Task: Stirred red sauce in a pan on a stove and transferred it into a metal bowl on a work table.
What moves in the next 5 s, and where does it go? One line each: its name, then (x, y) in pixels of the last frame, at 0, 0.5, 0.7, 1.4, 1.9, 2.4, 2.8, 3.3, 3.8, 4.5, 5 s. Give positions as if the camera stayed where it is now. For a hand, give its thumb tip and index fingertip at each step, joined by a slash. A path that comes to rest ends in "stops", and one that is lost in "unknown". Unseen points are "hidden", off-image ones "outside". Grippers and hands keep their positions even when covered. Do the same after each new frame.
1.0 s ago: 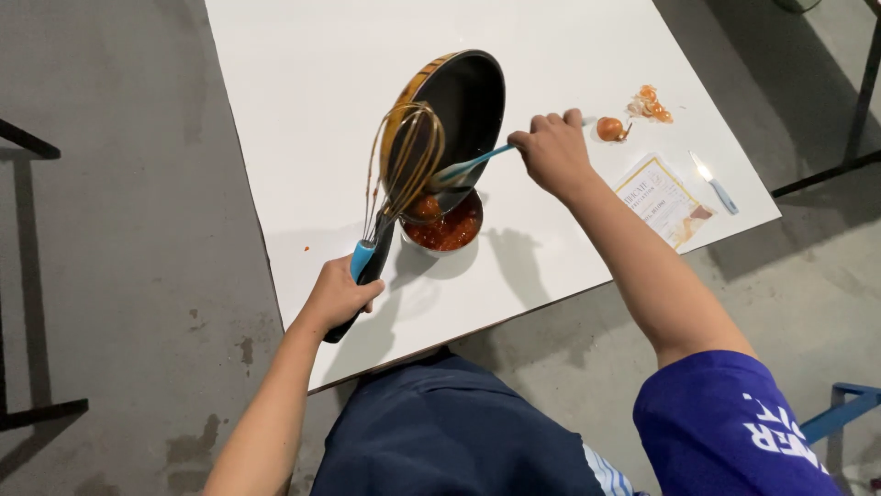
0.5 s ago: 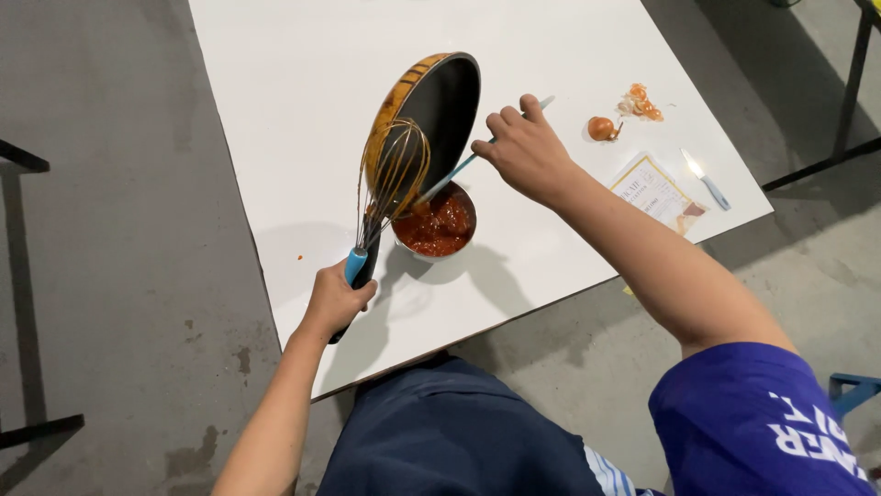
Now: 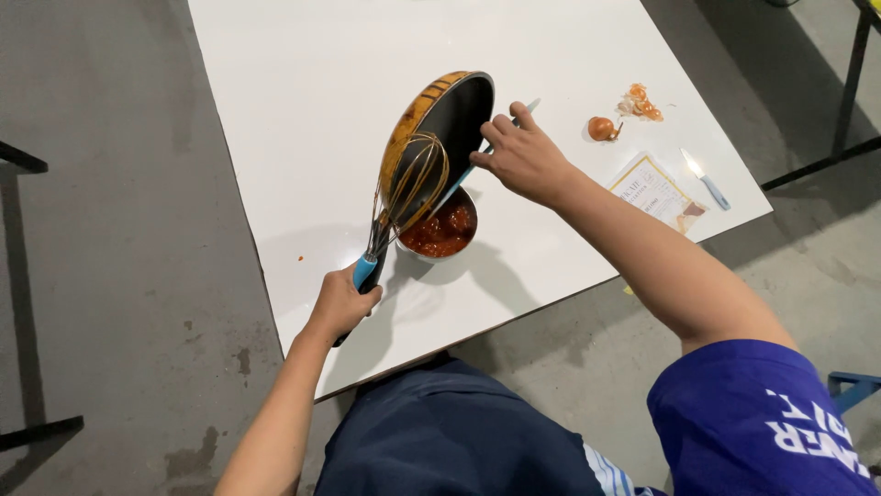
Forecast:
black frying pan: (436, 152) (432, 146) (427, 140) (420, 137) (409, 137) (427, 141) (386, 137) (362, 150) (392, 149) (405, 149) (340, 144)
wire whisk with blue handle: (395, 214) (392, 212) (387, 205) (379, 204) (364, 202) (386, 205) (324, 202) (283, 212) (323, 207) (337, 206) (255, 216)
blue silicone spatula: (472, 167) (485, 170) (472, 164) (484, 166) (497, 174) (468, 183) (513, 224) (545, 251) (509, 147) (486, 201) (504, 258)
left hand: (379, 289)/(376, 281) (377, 287)/(371, 286) (375, 283)/(368, 283) (373, 282)/(366, 281) (371, 285)/(365, 285) (377, 285)/(367, 287) (370, 285)/(365, 284) (346, 289)/(348, 283) (365, 299)/(362, 294) (372, 293)/(366, 290) (314, 279)/(327, 256)
right hand: (492, 153)/(476, 156) (503, 157)/(486, 163) (498, 153)/(478, 160) (507, 156)/(486, 163) (519, 167)/(499, 173) (482, 174)/(475, 179) (539, 229)/(518, 222) (572, 283)/(560, 261) (534, 154)/(527, 154) (510, 207)/(502, 204) (524, 278)/(513, 258)

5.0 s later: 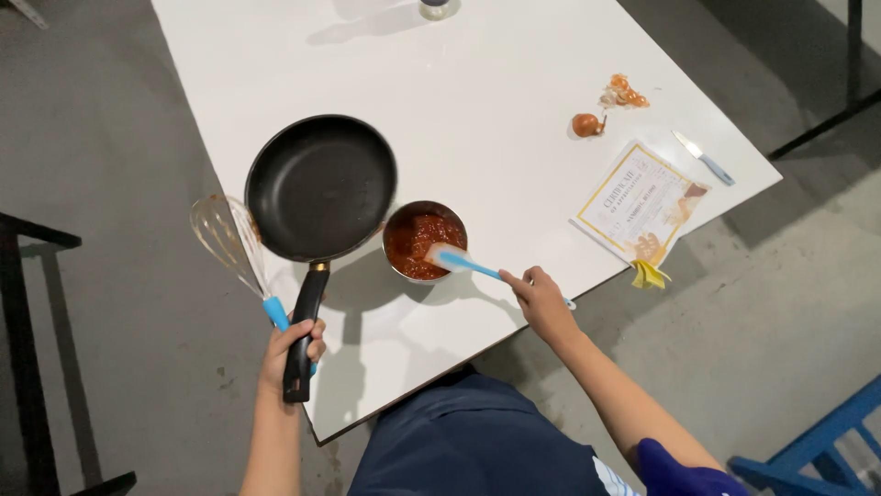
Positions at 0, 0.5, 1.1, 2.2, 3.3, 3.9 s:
black frying pan: (321, 189) (299, 228) (315, 244) stops
wire whisk with blue handle: (248, 270) (244, 300) (289, 293) (401, 260) (329, 247) (329, 247)
blue silicone spatula: (496, 274) (523, 282) (488, 270) (503, 269) (476, 289) (496, 291)
left hand: (308, 323)/(320, 298) (302, 333)/(311, 320) (329, 331)/(334, 337) (382, 313)/(374, 318) (327, 328)/(324, 332) (343, 328)/(342, 332)
right hand: (518, 291)/(504, 273) (546, 301)/(532, 282) (516, 299)/(507, 278) (520, 299)/(517, 280) (498, 314)/(488, 291) (525, 324)/(516, 299)

